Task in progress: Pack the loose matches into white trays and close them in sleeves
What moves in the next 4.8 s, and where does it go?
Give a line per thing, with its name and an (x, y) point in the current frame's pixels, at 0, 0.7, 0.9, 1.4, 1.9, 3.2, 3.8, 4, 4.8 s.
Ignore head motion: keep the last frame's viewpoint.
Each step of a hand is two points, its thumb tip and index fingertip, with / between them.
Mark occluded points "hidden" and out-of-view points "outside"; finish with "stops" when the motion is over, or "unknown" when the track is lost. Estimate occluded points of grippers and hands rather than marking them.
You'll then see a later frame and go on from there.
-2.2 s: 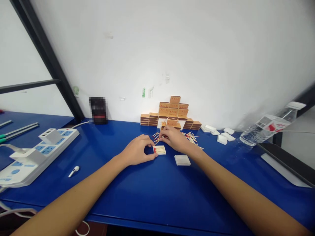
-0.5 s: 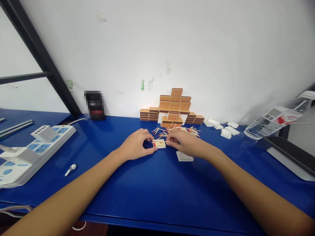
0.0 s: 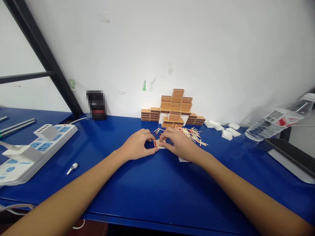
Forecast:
right hand: (161, 143)/(160, 144) (161, 142)/(159, 144) (164, 142)/(163, 144) (163, 135)/(164, 135) (164, 135)/(164, 136) (159, 144)/(159, 146) (163, 137)/(162, 138) (163, 136)/(163, 139) (162, 132)/(164, 134)

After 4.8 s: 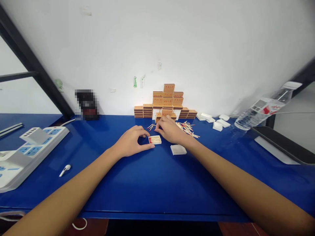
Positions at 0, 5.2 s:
right hand: (155, 129)/(157, 131) (169, 133)/(174, 135)

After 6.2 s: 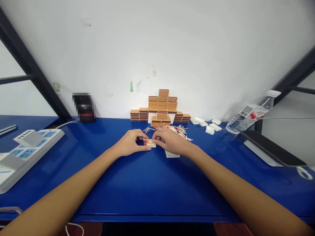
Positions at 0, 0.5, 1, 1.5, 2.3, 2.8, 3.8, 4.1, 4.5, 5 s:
left hand: (152, 149)/(150, 142) (151, 149)/(149, 141) (152, 148)/(149, 142) (147, 148)/(149, 142) (149, 148)/(150, 143) (148, 148)/(150, 142) (148, 148)/(146, 144) (147, 147)/(147, 143) (148, 142)/(147, 143) (147, 141)/(146, 142)

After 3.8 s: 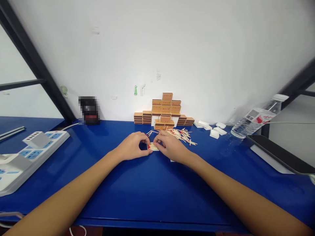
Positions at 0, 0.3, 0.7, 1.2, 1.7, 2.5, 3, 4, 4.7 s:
white matchbox tray: (153, 147) (154, 148) (155, 148) (153, 147) (154, 145) (152, 134) (152, 134) hidden hidden
orange matchbox sleeve: (183, 116) (183, 116) (183, 116) (183, 116) (183, 116) (170, 126) (161, 133) (154, 137) (136, 110)
left hand: (152, 151)/(150, 148) (151, 151)/(150, 146) (152, 146)/(151, 146) (151, 144)/(150, 145) (155, 152)/(152, 143) (151, 139)/(151, 133) (151, 140)/(152, 132) (155, 146)/(154, 133) (138, 112)/(135, 109)
right hand: (156, 143)/(155, 145) (158, 143)/(157, 145) (157, 142)/(157, 145) (157, 142)/(157, 145) (189, 115)/(189, 118) (177, 120)/(181, 127) (165, 130)/(169, 138) (161, 142)/(157, 137) (167, 137)/(163, 136)

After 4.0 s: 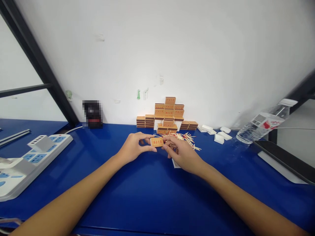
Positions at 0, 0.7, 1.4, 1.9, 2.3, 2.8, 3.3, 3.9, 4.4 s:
white matchbox tray: (177, 165) (177, 165) (182, 162) (162, 159) (161, 159) (161, 160) (160, 156) stops
orange matchbox sleeve: (157, 142) (139, 114) (141, 116) stops
small bunch of matches: hidden hidden hidden hidden (168, 139) (172, 141) (171, 142) (160, 156) (161, 156)
left hand: (158, 151)/(157, 138) (140, 116)/(137, 112) (153, 139)/(152, 134) (163, 166)/(162, 158) (163, 167)/(162, 159) (162, 167)/(161, 155) (157, 162)/(157, 156) (157, 162)/(155, 153) (152, 158)/(151, 157)
right hand: (164, 147)/(160, 142) (170, 142)/(166, 141) (177, 168)/(178, 159) (174, 135)/(178, 139) (169, 139)/(175, 141) (174, 141)/(178, 145) (173, 143)/(175, 146) (165, 154)/(164, 152) (168, 157)/(171, 161)

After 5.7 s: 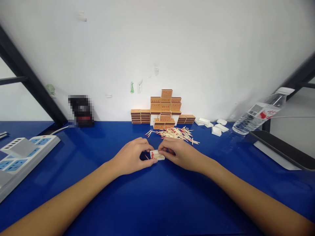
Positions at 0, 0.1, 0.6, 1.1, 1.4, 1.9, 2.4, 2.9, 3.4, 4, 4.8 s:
red-tipped match: (147, 157) (147, 157) (149, 160) (158, 148) (161, 154) (161, 154) (161, 154) hidden hidden hidden hidden
red-tipped match: hidden hidden hidden hidden (174, 145) (176, 147) (171, 146) (161, 154) (160, 154) hidden hidden
left hand: (157, 160)/(155, 154) (157, 160)/(154, 154) (146, 158)/(148, 158) (156, 146)/(154, 148) (157, 156)/(159, 147) (155, 159)/(157, 152) (157, 160)/(158, 153) (159, 162)/(158, 155) (156, 155)/(156, 158) (159, 163)/(159, 153) (158, 161)/(157, 154)
right hand: (162, 151)/(160, 154) (162, 152)/(161, 155) (165, 146)/(168, 149) (174, 136)/(178, 140) (179, 142)/(179, 144) (174, 150)/(177, 147) (173, 146)/(176, 149) (166, 152)/(166, 153) (166, 154)/(168, 158) (165, 152)/(165, 156) (159, 138)/(157, 139)

